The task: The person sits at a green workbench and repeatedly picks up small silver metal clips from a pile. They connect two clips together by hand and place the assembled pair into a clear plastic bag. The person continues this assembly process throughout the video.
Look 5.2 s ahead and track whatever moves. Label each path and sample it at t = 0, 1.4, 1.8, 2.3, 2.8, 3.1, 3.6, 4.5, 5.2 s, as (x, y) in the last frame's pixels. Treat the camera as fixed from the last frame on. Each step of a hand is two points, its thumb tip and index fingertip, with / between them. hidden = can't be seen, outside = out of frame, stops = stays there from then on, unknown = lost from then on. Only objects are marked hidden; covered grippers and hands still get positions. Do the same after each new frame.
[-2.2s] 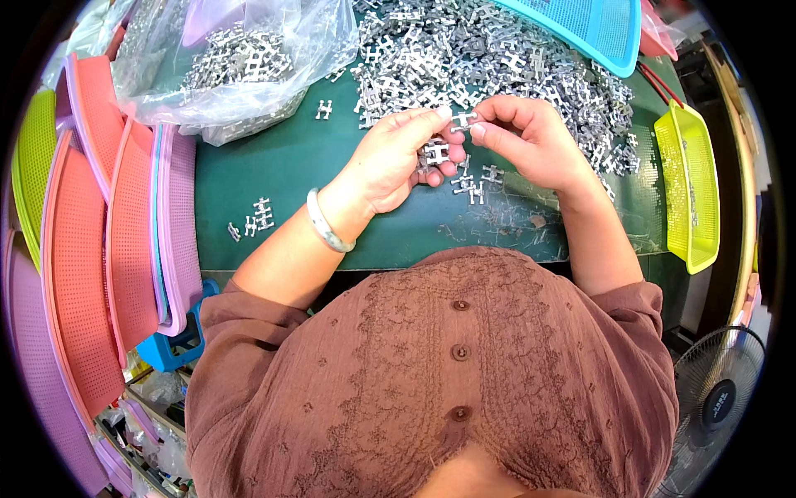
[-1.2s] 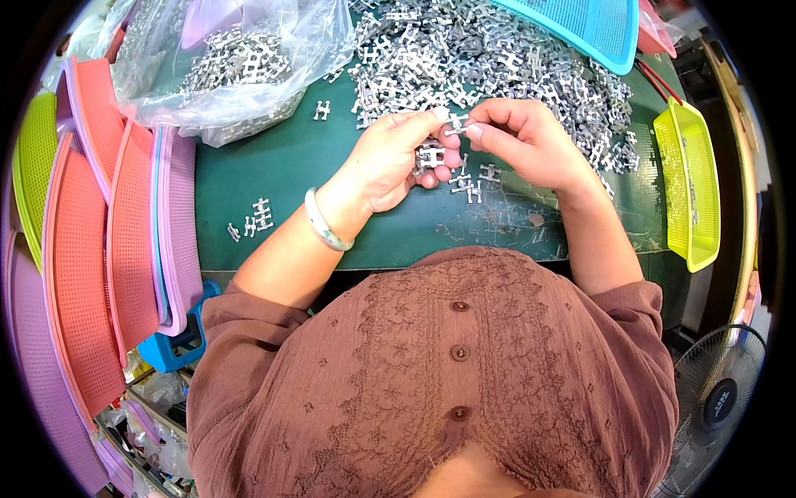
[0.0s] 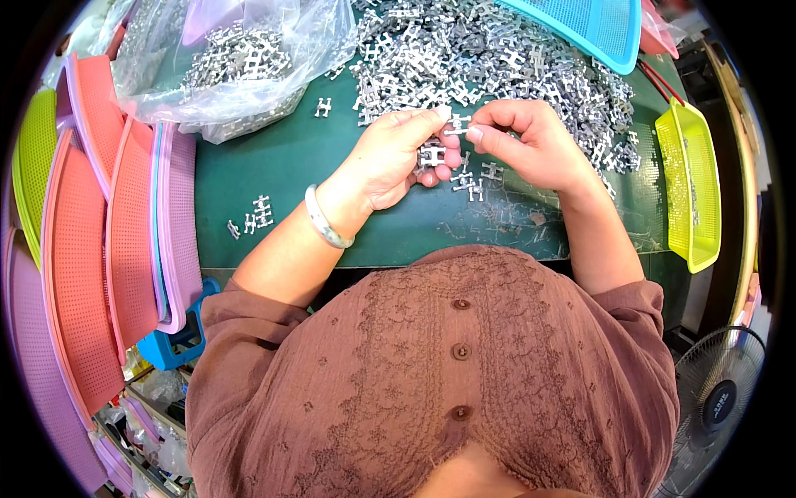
silver H-shaped metal clip: (456, 124) (461, 128) (462, 130) (461, 131) (462, 132) (436, 104) hidden hidden hidden
handful of silver metal clips: (430, 154) (431, 156) (433, 158) (434, 158) (435, 158) (409, 133) hidden hidden hidden
silver H-shaped metal clip: (463, 162) (463, 162) (463, 162) (463, 162) (463, 162) (463, 162) (458, 163) (454, 117) (445, 117)
left hand: (442, 109)/(450, 139) (448, 120)/(453, 143) (448, 124)/(456, 147) (449, 125)/(458, 147) (450, 126)/(458, 146) (416, 92)/(427, 107) (219, 19)/(208, 13) (442, 109)/(454, 116) (443, 128)/(453, 107)

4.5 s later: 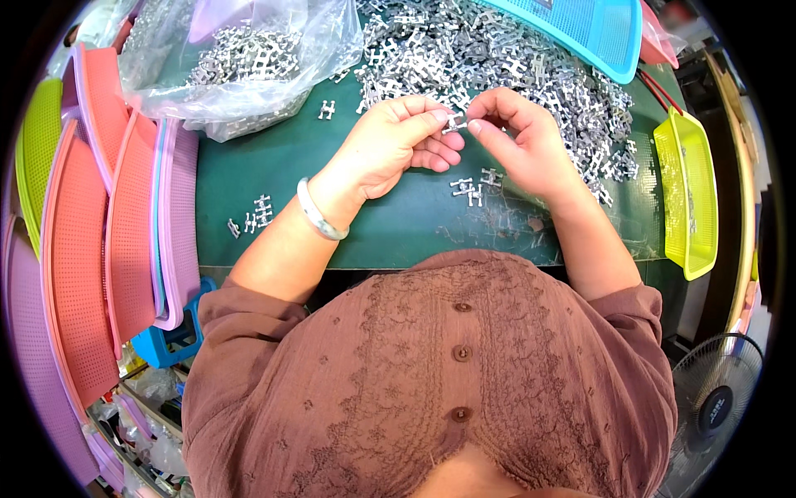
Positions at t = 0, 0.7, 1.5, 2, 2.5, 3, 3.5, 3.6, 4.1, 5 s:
silver H-shaped metal clip: (461, 187) (461, 187) (466, 174) (464, 143) (466, 139) (462, 138) (436, 148) (426, 150) hidden hidden
silver H-shaped metal clip: (475, 197) (475, 197) (475, 197) (475, 197) (475, 197) (475, 197) (476, 173) (473, 160) (471, 131) (467, 127)
left hand: (444, 114)/(455, 121) (444, 133)/(454, 113) (456, 153)/(453, 158) (455, 141)/(457, 150) (456, 145)/(459, 140) (455, 149)/(460, 128) (437, 130)/(449, 129) (440, 126)/(449, 130) (455, 131)/(464, 141) (453, 127)/(456, 123)
right hand: (475, 126)/(475, 118) (482, 173)/(476, 155) (475, 181)/(480, 168) (476, 152)/(476, 132) (481, 147)/(480, 133) (486, 151)/(482, 127) (488, 183)/(485, 163) (486, 173)/(485, 151) (477, 143)/(483, 122) (480, 135)/(483, 126)

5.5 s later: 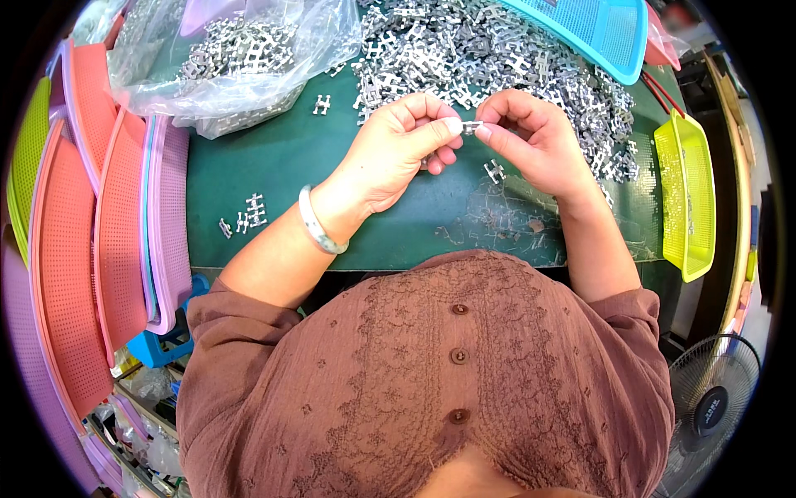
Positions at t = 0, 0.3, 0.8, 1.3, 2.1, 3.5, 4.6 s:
silver H-shaped metal clip: (470, 127) (468, 128) (466, 129) (466, 129) (464, 146) (466, 155) (473, 129)
right hand: (481, 133)/(485, 127) (482, 135)/(484, 131) (484, 133)/(484, 131) (484, 132)/(483, 130) (481, 138)/(470, 135) (476, 142)/(475, 155) (484, 134)/(474, 119)

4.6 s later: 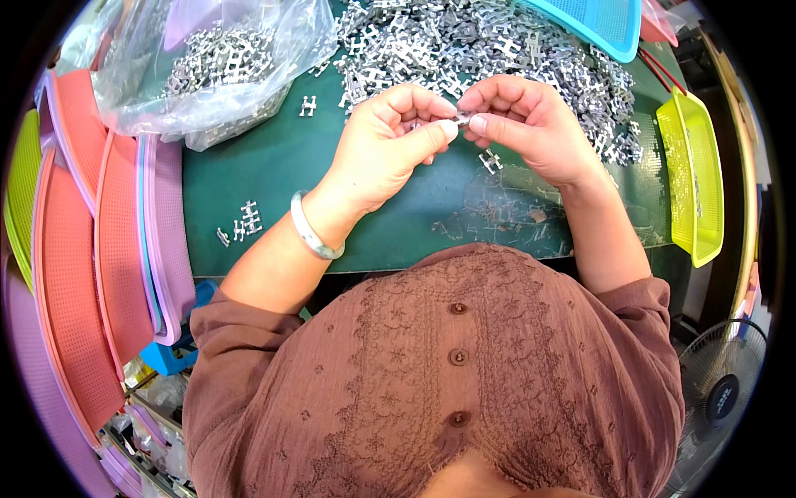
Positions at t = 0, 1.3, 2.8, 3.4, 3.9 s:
silver H-shaped metal clip: (490, 162) (478, 138) (441, 140) hidden hidden
left hand: (450, 129)/(452, 114) (444, 126)/(453, 133) (429, 122)/(443, 112) (437, 131)/(456, 128) (452, 123)/(465, 138)
right hand: (475, 123)/(464, 108) (500, 151)/(495, 125) (510, 136)/(518, 124) (514, 141)/(514, 130) (507, 128)/(513, 125)

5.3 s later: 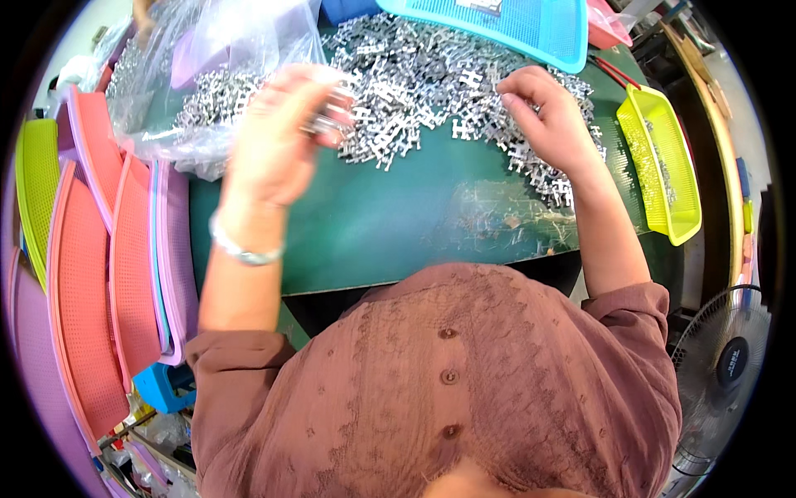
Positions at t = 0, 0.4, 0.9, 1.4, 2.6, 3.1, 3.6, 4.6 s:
large pile of silver metal clips: (453, 87) (453, 87) (458, 88) (462, 106) stops
silver H-shaped metal clip: hidden hidden hidden hidden hidden (465, 111) (461, 112) (449, 118)
left hand: (325, 79)/(332, 77) (214, 49)/(208, 42) (397, 109)/(374, 74) (450, 156)/(436, 119) (441, 115)/(443, 101) (453, 110)/(465, 105) (445, 102)/(461, 107) (442, 116)/(455, 104)
right hand: (510, 100)/(508, 93) (506, 94)/(514, 64) (489, 113)/(497, 79) (478, 133)/(477, 98) (479, 93)/(476, 90) (476, 105)/(470, 112) (475, 106)/(473, 109) (505, 121)/(499, 111)

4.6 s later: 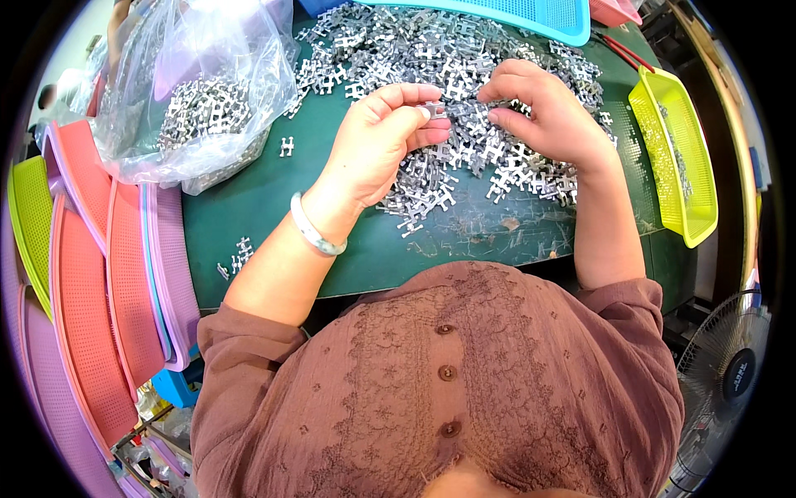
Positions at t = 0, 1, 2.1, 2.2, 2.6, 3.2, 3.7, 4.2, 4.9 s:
silver H-shaped metal clip: (434, 111) (413, 146) hidden hidden hidden hidden hidden hidden hidden
silver H-shaped metal clip: (484, 111) (449, 103) (407, 134) (406, 134) (407, 136) (406, 137) hidden hidden hidden
silver H-shaped metal clip: hidden hidden hidden hidden hidden hidden (452, 98) (446, 105) (418, 101)
left hand: (424, 109)/(440, 95) (427, 96)/(443, 112) (415, 100)/(425, 98) (416, 100)/(426, 100) (421, 102)/(429, 101) (421, 102)/(429, 103) (423, 99)/(433, 104) (429, 104)/(436, 109) (408, 103)/(421, 95)
right hand: (500, 110)/(493, 99) (468, 104)/(464, 90) (459, 115)/(473, 104) (457, 114)/(470, 102) (467, 118)/(467, 105) (465, 117)/(469, 113) (466, 97)/(468, 99) (464, 104)/(460, 100) (462, 117)/(466, 99)

